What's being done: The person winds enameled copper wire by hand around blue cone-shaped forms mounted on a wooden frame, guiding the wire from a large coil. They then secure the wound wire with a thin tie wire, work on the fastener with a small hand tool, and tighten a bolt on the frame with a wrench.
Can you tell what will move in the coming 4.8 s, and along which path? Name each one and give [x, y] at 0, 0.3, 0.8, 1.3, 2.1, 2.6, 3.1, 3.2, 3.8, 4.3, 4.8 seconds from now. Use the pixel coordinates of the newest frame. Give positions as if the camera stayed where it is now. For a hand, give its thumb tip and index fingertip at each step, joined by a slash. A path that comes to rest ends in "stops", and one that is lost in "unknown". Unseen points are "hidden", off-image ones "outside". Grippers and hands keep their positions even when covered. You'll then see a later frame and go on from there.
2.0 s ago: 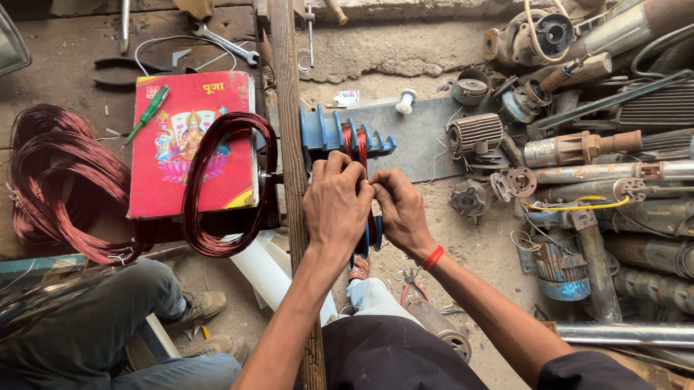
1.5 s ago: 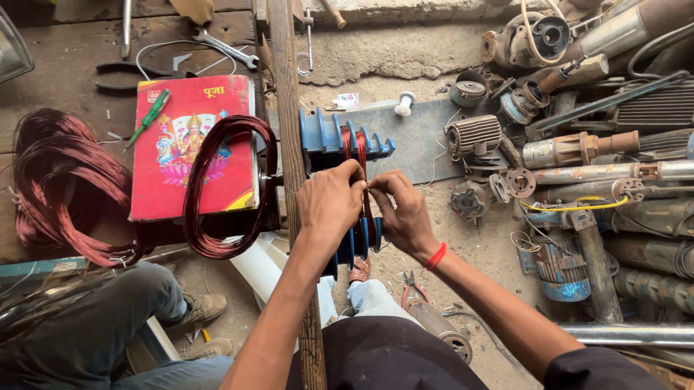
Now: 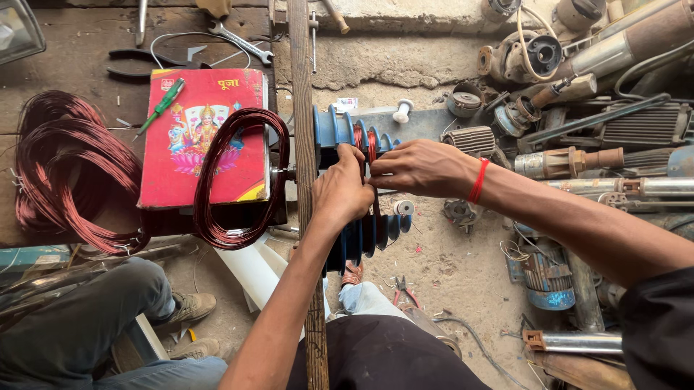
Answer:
left hand: [364, 185]/[352, 156] [365, 182]/[353, 156] [368, 182]/[355, 157] [367, 182]/[356, 157] [366, 183]/[355, 158] [367, 183]/[355, 157] [368, 183]/[357, 157] [370, 182]/[358, 156] [387, 186]/[378, 173] [400, 190]/[390, 180] [240, 243]/[235, 248]
right hand: [390, 186]/[374, 181] [391, 188]/[379, 179] [388, 180]/[387, 182] [389, 189]/[390, 182] [389, 186]/[391, 179] [397, 185]/[381, 174] [388, 176]/[391, 186] [395, 160]/[394, 171] [270, 78]/[270, 75] [236, 134]/[229, 124] [351, 207]/[355, 187]

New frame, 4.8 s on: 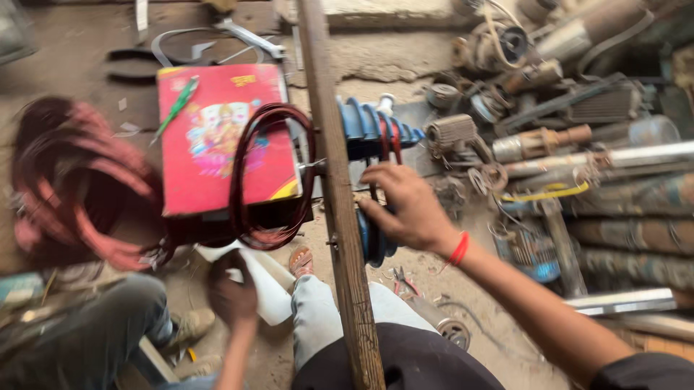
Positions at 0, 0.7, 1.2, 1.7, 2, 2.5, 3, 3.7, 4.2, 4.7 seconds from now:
short thin silver tie wire: hidden hidden hidden hidden hidden hidden [335, 251] [384, 178] [379, 171] [372, 166]
left hand: [240, 252]/[235, 258] [246, 226]/[243, 229] [238, 230]/[234, 232] [225, 234]/[220, 237] [220, 233]/[216, 236] [227, 240]/[223, 234] [312, 247]/[312, 239] [378, 163]/[373, 162] [376, 170]/[371, 165] [352, 173]/[352, 169]
right hand: [366, 200]/[367, 180] [372, 236]/[372, 214] [370, 238]/[370, 216] [367, 231]/[367, 210] [361, 227]/[361, 206] [351, 216]/[351, 194] [380, 231]/[375, 204] [391, 188]/[390, 176] [395, 172]/[390, 167] [403, 178]/[408, 177]

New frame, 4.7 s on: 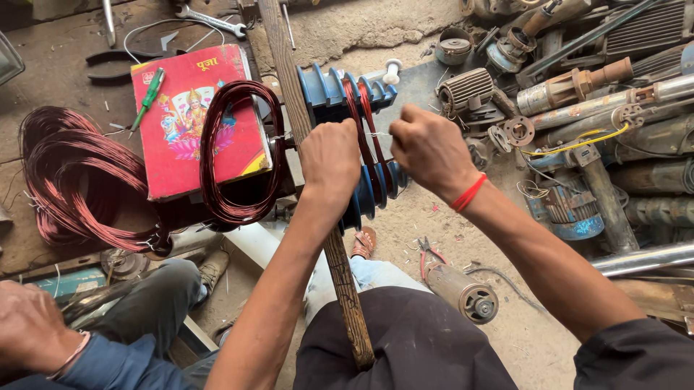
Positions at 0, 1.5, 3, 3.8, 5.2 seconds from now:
left hand: [346, 142]/[345, 139] [356, 126]/[348, 127] [347, 122]/[347, 125] [349, 127]/[344, 122] [342, 128]/[338, 131]
right hand: [394, 139]/[399, 138] [364, 141]/[361, 134] [366, 145]/[364, 135] [370, 143]/[363, 136] [361, 130]/[362, 125]

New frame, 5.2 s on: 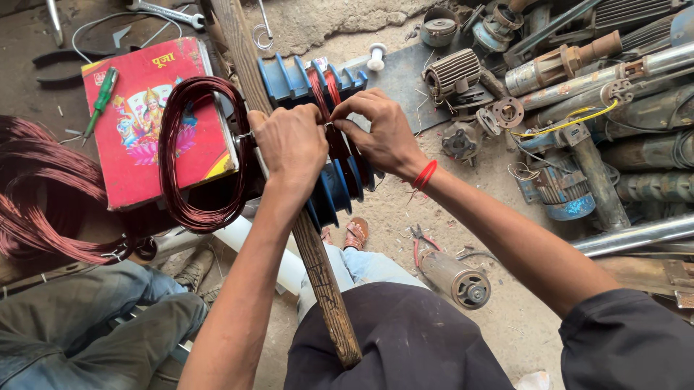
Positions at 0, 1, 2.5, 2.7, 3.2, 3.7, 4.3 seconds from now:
short thin silver tie wire: [327, 125] [329, 123] hidden [321, 112] [321, 118] [327, 121] [329, 122]
left hand: [318, 122]/[315, 125] [319, 126]/[309, 124] [326, 106]/[324, 108] [323, 102]/[321, 100] [328, 132]/[313, 102] [326, 131]/[306, 96] [323, 133]/[299, 92]

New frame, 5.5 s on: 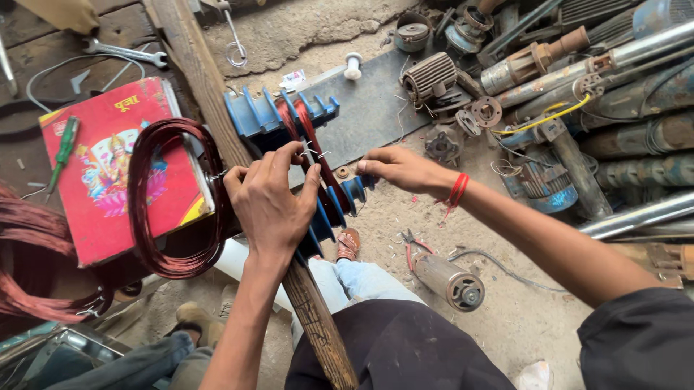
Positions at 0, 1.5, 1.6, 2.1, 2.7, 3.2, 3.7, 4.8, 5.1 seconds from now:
wooden winding frame with blue stepped cones: [241, 168] [224, 169] [222, 169] [225, 169] [229, 172] stops
left hand: [317, 166]/[300, 146] [297, 188]/[279, 169] [299, 189]/[281, 170] [301, 189]/[283, 169] [305, 181]/[289, 166] [304, 181]/[288, 166] [302, 181]/[285, 164] [309, 172]/[293, 155] [300, 166]/[291, 148]
right hand: [359, 165]/[356, 169] [346, 206]/[346, 202] [353, 230]/[354, 224] [350, 153]/[348, 157] [362, 232]/[364, 229] [377, 209]/[355, 203] [337, 241]/[336, 220] [355, 223]/[343, 192] [345, 249]/[331, 231]

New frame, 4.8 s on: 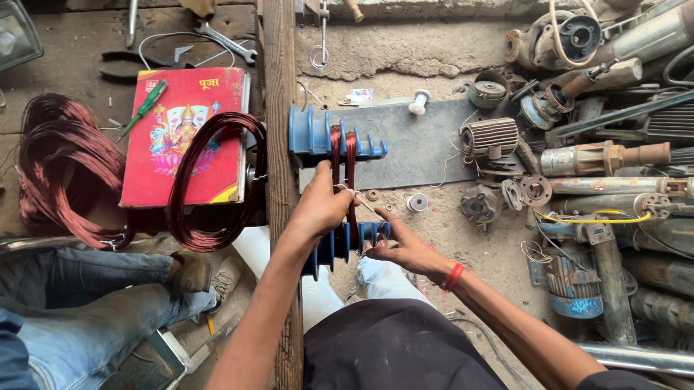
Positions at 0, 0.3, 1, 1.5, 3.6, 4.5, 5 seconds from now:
wooden winding frame with blue stepped cones: [281, 175] [281, 175] [281, 175] [284, 178] [307, 180] stops
silver open-ended wrench: [228, 42] [228, 42] [228, 42] [228, 42] [277, 169] [296, 239] hidden
left hand: [349, 192]/[340, 171] [342, 185]/[341, 165] [335, 204]/[330, 180] [275, 263]/[282, 254] [319, 257]/[317, 238] [318, 239]/[318, 219] [320, 243]/[320, 223]
right hand: [372, 253]/[372, 219] [354, 273]/[347, 251] [389, 259]/[394, 260] [377, 246]/[396, 257] [305, 159]/[308, 147] [309, 205]/[320, 206] [308, 250]/[317, 248]

